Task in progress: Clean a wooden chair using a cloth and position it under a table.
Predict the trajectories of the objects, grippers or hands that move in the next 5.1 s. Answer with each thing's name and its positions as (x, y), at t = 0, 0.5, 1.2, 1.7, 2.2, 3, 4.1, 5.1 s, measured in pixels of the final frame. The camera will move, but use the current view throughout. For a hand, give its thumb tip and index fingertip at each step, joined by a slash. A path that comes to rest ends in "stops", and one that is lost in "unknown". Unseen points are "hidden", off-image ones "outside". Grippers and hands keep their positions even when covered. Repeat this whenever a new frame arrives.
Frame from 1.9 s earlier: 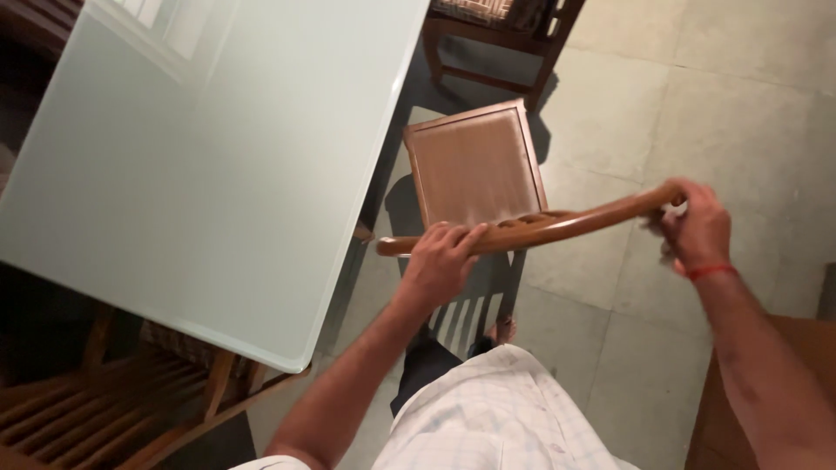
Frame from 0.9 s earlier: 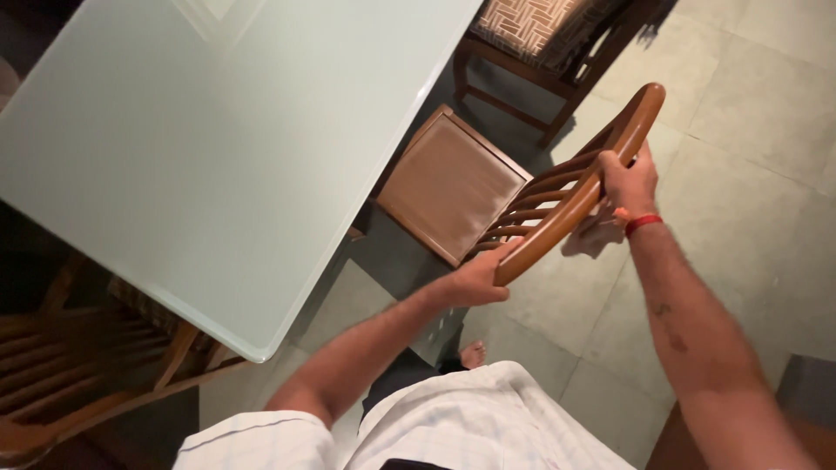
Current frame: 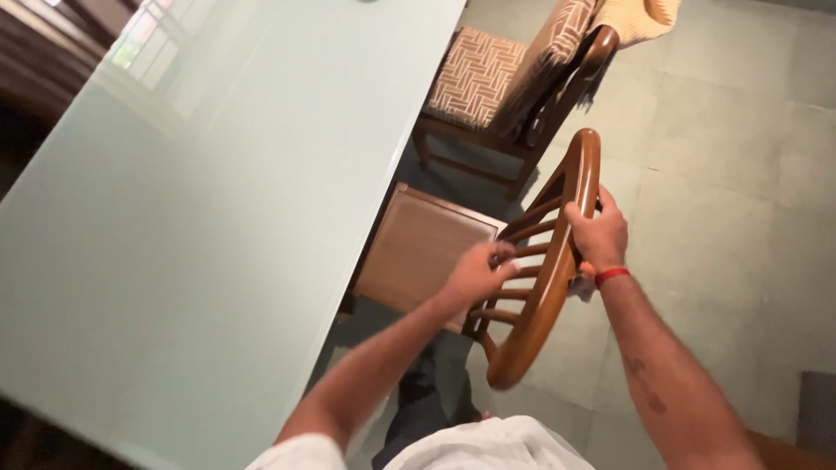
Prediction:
wooden slat-back chair: (503, 268) (512, 254) (525, 245) (497, 259) (496, 277) (480, 275) (490, 247) (504, 252)
brown patterned seat cushion: (546, 63) (570, 19) (545, 27) (464, 152) (429, 252) (416, 271) (419, 260) (436, 238)
left hand: (518, 262)/(512, 249) (572, 97)/(554, 58) (513, 77)/(497, 60) (437, 142)/(439, 118) (449, 308)/(464, 289) (419, 343)/(419, 337) (402, 306)/(390, 313) (416, 281)/(423, 295)
right hand: (572, 204)/(593, 183) (582, 231)/(608, 222) (584, 228)/(609, 222) (564, 216)/(584, 208) (560, 229)/(574, 222) (554, 229)/(575, 220) (567, 225)/(587, 216) (568, 216)/(590, 208)

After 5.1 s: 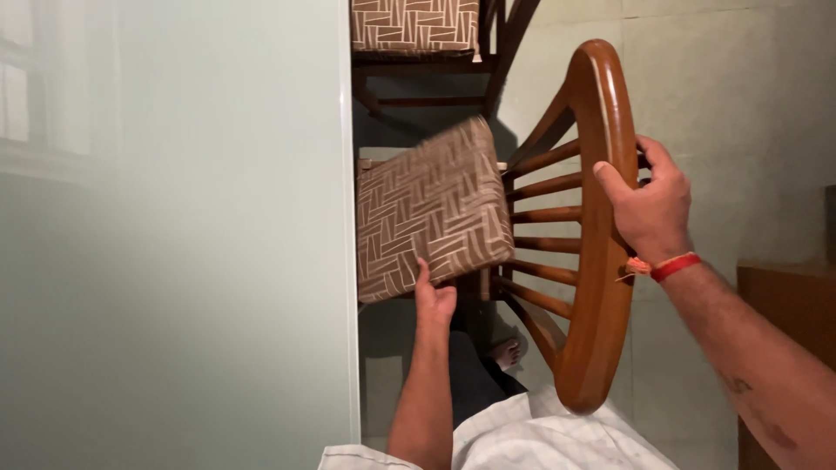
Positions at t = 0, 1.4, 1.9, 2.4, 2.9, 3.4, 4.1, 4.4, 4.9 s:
wooden slat-back chair: (529, 232) (534, 237) (521, 249) (521, 250) (520, 245) (523, 228) (520, 230) (525, 233) (494, 242)
brown patterned seat cushion: (431, 211) (492, 87) (443, 169) (431, 244) (418, 240) (427, 230) (427, 225) (445, 243) (445, 243)
left hand: (424, 259)/(436, 264) (329, 200)/(365, 178) (448, 185)/(400, 75) (473, 232)/(454, 185) (466, 240)/(448, 196) (487, 241)/(484, 215) (503, 280)/(497, 267) (539, 246)/(538, 236) (548, 210)/(537, 182)
right hand: (602, 166)/(626, 141) (612, 162)/(634, 137) (602, 170)/(627, 147) (609, 177)/(632, 156) (608, 179)/(631, 155) (597, 176)/(619, 152) (596, 170)/(623, 145) (600, 170)/(629, 144) (575, 206)/(571, 193)

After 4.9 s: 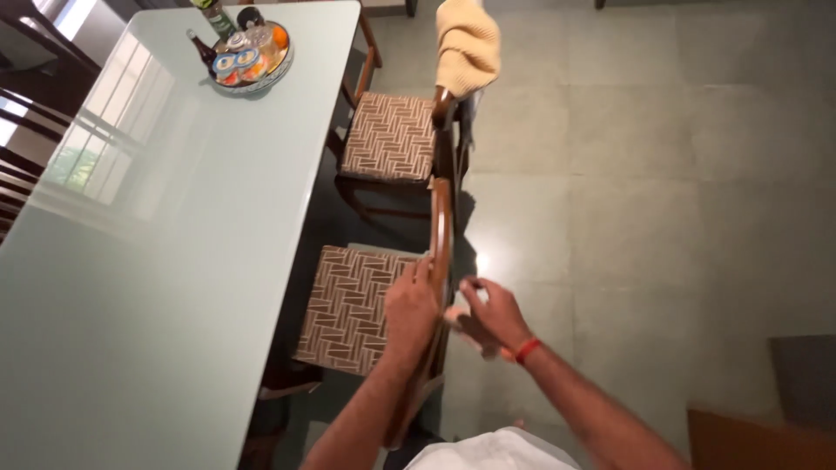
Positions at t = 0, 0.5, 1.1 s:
wooden slat-back chair: (415, 320) (430, 304) (417, 324)
small pinkish cleaning cloth: (473, 333) (548, 361) (566, 268)
left hand: (433, 280)/(429, 258) (474, 260)/(483, 238) (541, 145)/(539, 88)
right hand: (465, 287)/(469, 280) (533, 322)/(530, 316) (550, 236)/(547, 233)

